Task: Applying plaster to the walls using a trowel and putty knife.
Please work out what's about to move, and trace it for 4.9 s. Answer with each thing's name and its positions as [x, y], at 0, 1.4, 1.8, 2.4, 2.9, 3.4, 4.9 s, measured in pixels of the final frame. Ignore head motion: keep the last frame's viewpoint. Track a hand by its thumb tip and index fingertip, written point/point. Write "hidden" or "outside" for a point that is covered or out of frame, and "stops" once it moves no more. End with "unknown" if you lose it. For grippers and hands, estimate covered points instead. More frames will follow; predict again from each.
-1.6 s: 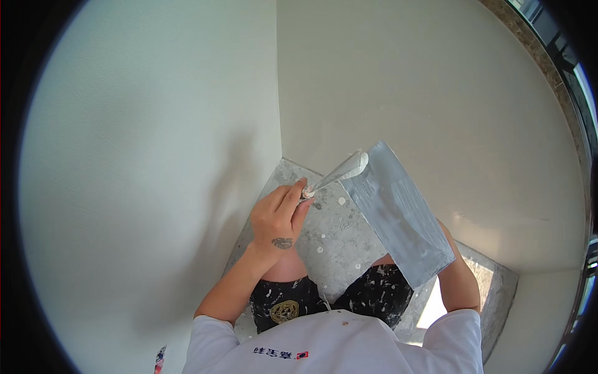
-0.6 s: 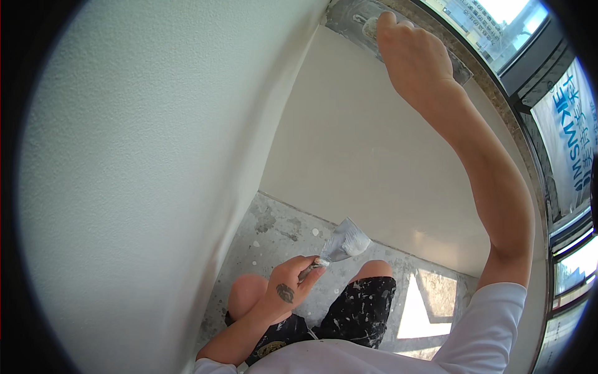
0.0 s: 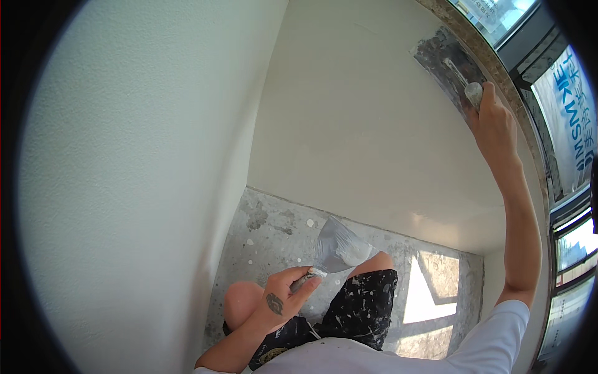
rectangular steel plastering trowel: [458, 79] [289, 68] [297, 159] [381, 245] [352, 274] [351, 268] [426, 57]
wide putty knife: [333, 252] [297, 250] [287, 249] [305, 234] [298, 218] [302, 216] [346, 259]
left hand: [316, 282]/[315, 275] [281, 281]/[296, 290] [274, 281]/[288, 288] [288, 261]/[295, 265] [298, 253]/[297, 250] [305, 254]/[305, 254] [322, 279]/[320, 268]
right hand: [476, 104]/[484, 93] [288, 55]/[277, 75] [300, 173]/[308, 175] [396, 240]/[389, 234] [361, 270]/[357, 256] [359, 267]/[356, 260] [444, 85]/[452, 73]

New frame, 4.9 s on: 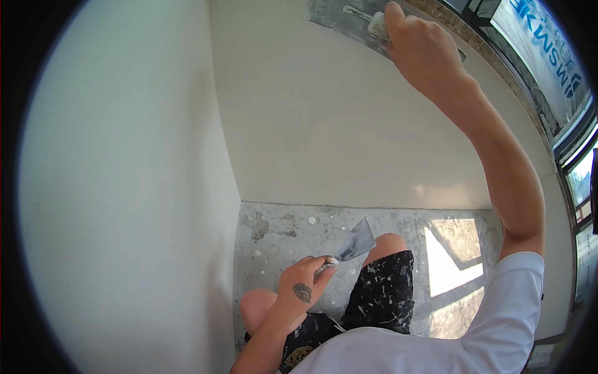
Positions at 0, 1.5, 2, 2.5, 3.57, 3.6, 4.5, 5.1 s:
rectangular steel plastering trowel: [376, 24] [233, 24] [413, 74] [477, 135] [479, 208] [478, 207] [441, 201] [428, 198]
wide putty knife: [352, 246] [289, 244] [290, 245] [303, 235] [389, 209] [391, 209] [391, 188] [373, 176]
left hand: [334, 271]/[329, 261] [277, 275]/[302, 270] [283, 269]/[301, 267] [299, 251]/[313, 253] [376, 226]/[377, 234] [378, 224]/[378, 233] [386, 209]/[385, 212] [368, 202]/[369, 205]
right hand: [402, 46]/[406, 32] [207, 26]/[200, 52] [433, 73]/[398, 67] [490, 145]/[470, 131] [481, 215]/[482, 213] [480, 212]/[480, 211] [435, 224]/[435, 219] [423, 222]/[429, 214]

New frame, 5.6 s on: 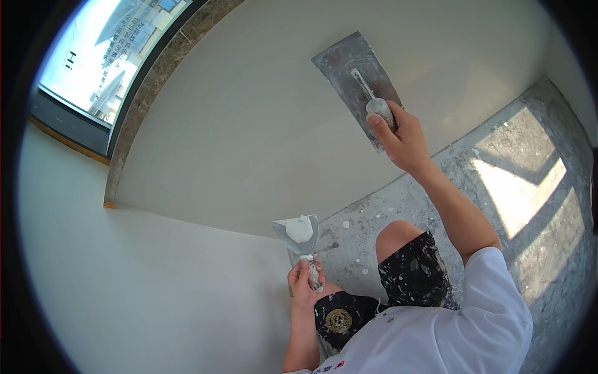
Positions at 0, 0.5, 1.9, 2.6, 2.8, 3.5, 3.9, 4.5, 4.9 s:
rectangular steel plastering trowel: [361, 91] [360, 80] [254, 155] [389, 31] [441, 18] [471, 108] [400, 146] [335, 189] [290, 185]
wide putty knife: [300, 238] [301, 246] [265, 250] [298, 237] [305, 235] [312, 220] [272, 187] [266, 227] [273, 241]
left hand: [302, 262]/[315, 259] [304, 268]/[317, 263] [276, 267]/[287, 262] [301, 261]/[313, 257] [306, 259]/[318, 253] [312, 248]/[320, 248] [281, 221]/[288, 218] [272, 246]/[263, 236] [278, 260]/[271, 256]
right hand: [368, 117]/[378, 122] [369, 106]/[379, 109] [283, 186]/[275, 195] [409, 35]/[375, 37] [472, 20]/[436, 17] [469, 123]/[474, 128] [417, 202]/[423, 173] [348, 210]/[333, 192] [295, 203]/[284, 179]

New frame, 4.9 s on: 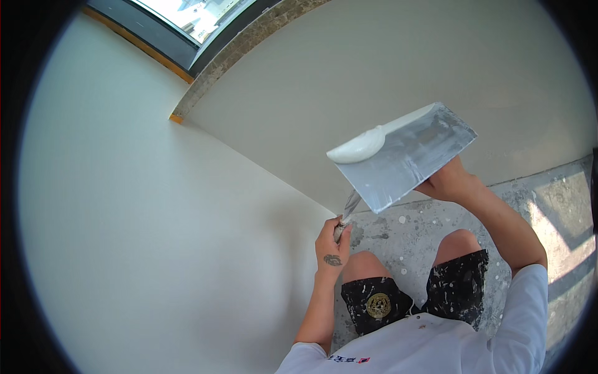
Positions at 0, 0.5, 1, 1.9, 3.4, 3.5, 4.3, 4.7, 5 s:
rectangular steel plastering trowel: [404, 156] [309, 85] [408, 57] [510, 94] [450, 160] [445, 158] [313, 86] [299, 81] [369, 53]
wide putty knife: [349, 208] [354, 237] [364, 227] [401, 201] [366, 185] [363, 189] [349, 220] [354, 232] [366, 228]
left hand: [348, 228]/[342, 222] [354, 258]/[348, 257] [366, 248]/[361, 246] [392, 227]/[397, 227] [365, 213]/[358, 213] [361, 216]/[352, 216] [344, 245]/[340, 238] [348, 253]/[344, 248] [357, 248]/[354, 242]
right hand: [402, 175]/[400, 148] [282, 127]/[294, 116] [413, 64]/[393, 59] [524, 113]/[526, 109] [455, 184]/[454, 164] [451, 180]/[448, 163] [306, 137]/[319, 117] [296, 127]/[307, 109] [363, 99]/[366, 88]

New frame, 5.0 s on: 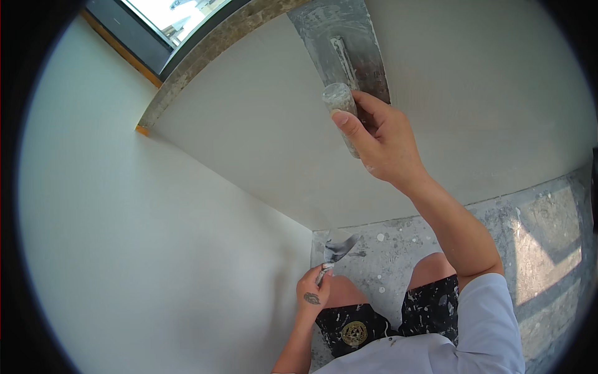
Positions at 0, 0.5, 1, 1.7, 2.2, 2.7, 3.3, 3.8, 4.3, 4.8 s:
rectangular steel plastering trowel: [346, 64] [474, 51] [541, 65] [403, 195] [356, 193] [365, 207] [197, 133] [235, 95] [433, 41] [540, 55]
wide putty knife: [338, 252] [362, 239] [366, 235] [396, 234] [273, 237] [286, 259] [306, 294] [310, 295] [330, 275] [355, 251]
left hand: [329, 272]/[326, 266] [354, 262]/[351, 258] [360, 256]/[362, 263] [374, 266]/[386, 270] [276, 270]/[283, 268] [275, 283]/[264, 276] [303, 319]/[320, 317] [304, 319]/[320, 317] [321, 299]/[337, 299] [343, 274]/[359, 276]
right hand: [335, 117]/[341, 103] [487, 75]/[466, 71] [561, 79]/[542, 66] [426, 206]/[417, 187] [363, 242]/[371, 219] [362, 227]/[349, 210] [183, 156]/[198, 161] [224, 100]/[232, 105] [462, 38]/[424, 41] [562, 61]/[532, 49]

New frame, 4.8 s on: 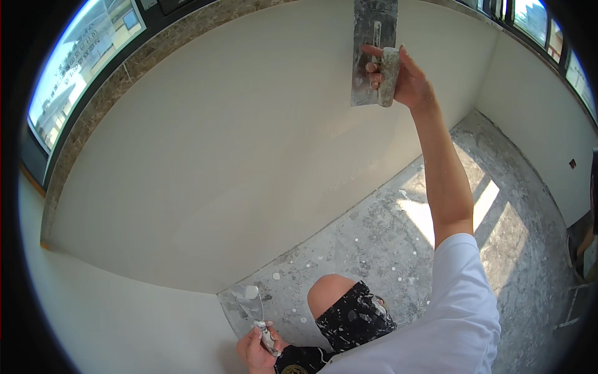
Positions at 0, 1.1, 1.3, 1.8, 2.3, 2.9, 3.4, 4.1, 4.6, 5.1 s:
rectangular steel plastering trowel: [375, 51] [274, 253] [223, 249] [84, 248] [113, 202] [360, 92] [372, 197] [343, 228] [348, 236] [392, 133]
wide putty knife: [251, 305] [259, 279] [225, 306] [246, 357] [253, 348] [261, 307] [299, 267] [317, 222] [324, 237] [291, 265]
left hand: [252, 327]/[267, 324] [252, 307]/[269, 309] [230, 334]/[245, 327] outside/[263, 366] [256, 368]/[270, 359] [262, 324]/[276, 319] [292, 285]/[305, 285] [309, 245]/[307, 240] [299, 241]/[303, 236] [279, 282]/[277, 274]
right hand: [405, 46]/[365, 48] [275, 250]/[283, 241] [235, 248]/[242, 258] [81, 265]/[93, 269] [105, 219]/[115, 211] [391, 63]/[356, 71] [380, 198]/[381, 193] [345, 221]/[338, 225] [354, 221]/[344, 223] [397, 129]/[393, 132]

